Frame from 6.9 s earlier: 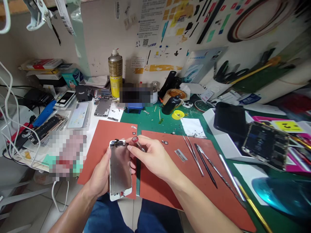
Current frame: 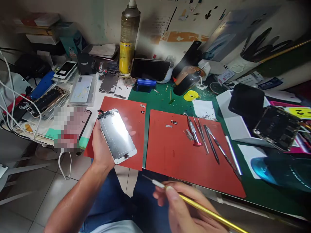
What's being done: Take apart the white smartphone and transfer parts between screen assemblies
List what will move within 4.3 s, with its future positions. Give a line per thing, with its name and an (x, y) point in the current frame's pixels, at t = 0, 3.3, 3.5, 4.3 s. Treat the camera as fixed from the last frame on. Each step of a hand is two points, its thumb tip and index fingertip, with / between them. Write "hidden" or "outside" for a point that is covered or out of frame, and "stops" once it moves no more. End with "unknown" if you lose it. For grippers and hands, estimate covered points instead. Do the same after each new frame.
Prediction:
white phone screen assembly: (117, 136) hidden hidden (109, 136)
metal screen backplate: (117, 135) hidden hidden (109, 136)
gold-handled precision knife: (194, 204) (242, 161) stops
silver tweezers: (201, 135) (310, 142) (248, 165) (145, 187)
right hand: (162, 187)/(161, 188) outside/(292, 143) (268, 163)/(246, 161) (141, 182)/(136, 177)

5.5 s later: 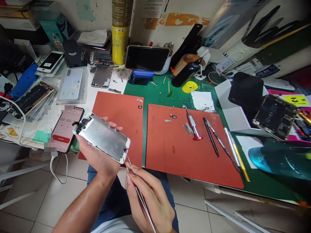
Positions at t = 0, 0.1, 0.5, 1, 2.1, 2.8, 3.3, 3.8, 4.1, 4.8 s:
white phone screen assembly: (103, 138) (103, 138) (102, 138) (102, 138) (99, 135) (103, 138) (106, 141) (106, 147) (107, 144) (107, 144)
metal screen backplate: (104, 138) (104, 138) (103, 138) (103, 138) (99, 136) (103, 138) (106, 140) (108, 146) (109, 143) (109, 143)
silver tweezers: (141, 197) (140, 195) (134, 194) (132, 194) (142, 195) (264, 136) (209, 132) (203, 140) stops
right hand: (132, 178)/(128, 174) (131, 179)/(128, 174) (127, 179)/(124, 174) (126, 178)/(124, 174) (136, 180)/(135, 173) (266, 161)/(247, 144) (210, 144)/(205, 139) unknown

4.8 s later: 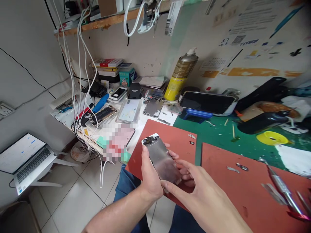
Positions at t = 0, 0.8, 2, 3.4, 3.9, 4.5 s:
white phone screen assembly: (161, 161) (167, 161) (167, 160) (211, 164) stops
metal screen backplate: (162, 162) (166, 161) (198, 172) (219, 216) (217, 205) (215, 200)
left hand: (143, 143)/(168, 147) (144, 141)/(170, 144) (151, 138)/(170, 140) (210, 190)/(194, 200) (215, 185)/(196, 191) (212, 182)/(198, 189)
right hand: (167, 178)/(173, 164) (182, 163)/(174, 162) (230, 189)/(215, 189) (222, 223)/(193, 221) outside outside/(218, 217)

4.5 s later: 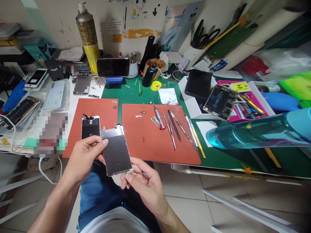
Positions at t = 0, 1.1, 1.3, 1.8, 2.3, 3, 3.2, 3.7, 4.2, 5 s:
metal screen backplate: (116, 151) (115, 151) (116, 151) (116, 156) (121, 170) (123, 173) (123, 173) (123, 174) (123, 173) (120, 183)
left hand: (110, 141)/(107, 150) (109, 141)/(107, 148) (109, 140)/(107, 148) (108, 146)/(107, 156) (116, 157)/(111, 169) (118, 160)/(113, 173) (119, 160)/(112, 172) (119, 160)/(111, 173) (119, 160)/(112, 172) (132, 148)/(131, 144)
right hand: (127, 175)/(121, 160) (127, 173)/(123, 159) (127, 171)/(123, 159) (128, 166)/(123, 163) (131, 147)/(127, 144) (130, 145)/(126, 148) (130, 145)/(127, 149) (130, 145)/(126, 151) (131, 145)/(127, 151) (124, 152)/(116, 152)

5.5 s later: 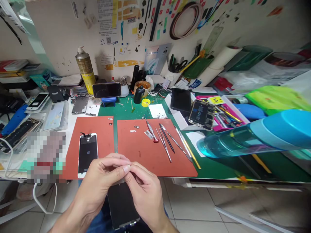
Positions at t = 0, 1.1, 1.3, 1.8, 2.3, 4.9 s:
metal screen backplate: (122, 203) (123, 203) (123, 203) (123, 205) (123, 204) (118, 158)
right hand: (124, 169)/(116, 171) (124, 167)/(117, 171) (123, 167)/(116, 171) (122, 167)/(115, 171) (123, 168)/(115, 168) (123, 180)/(121, 164)

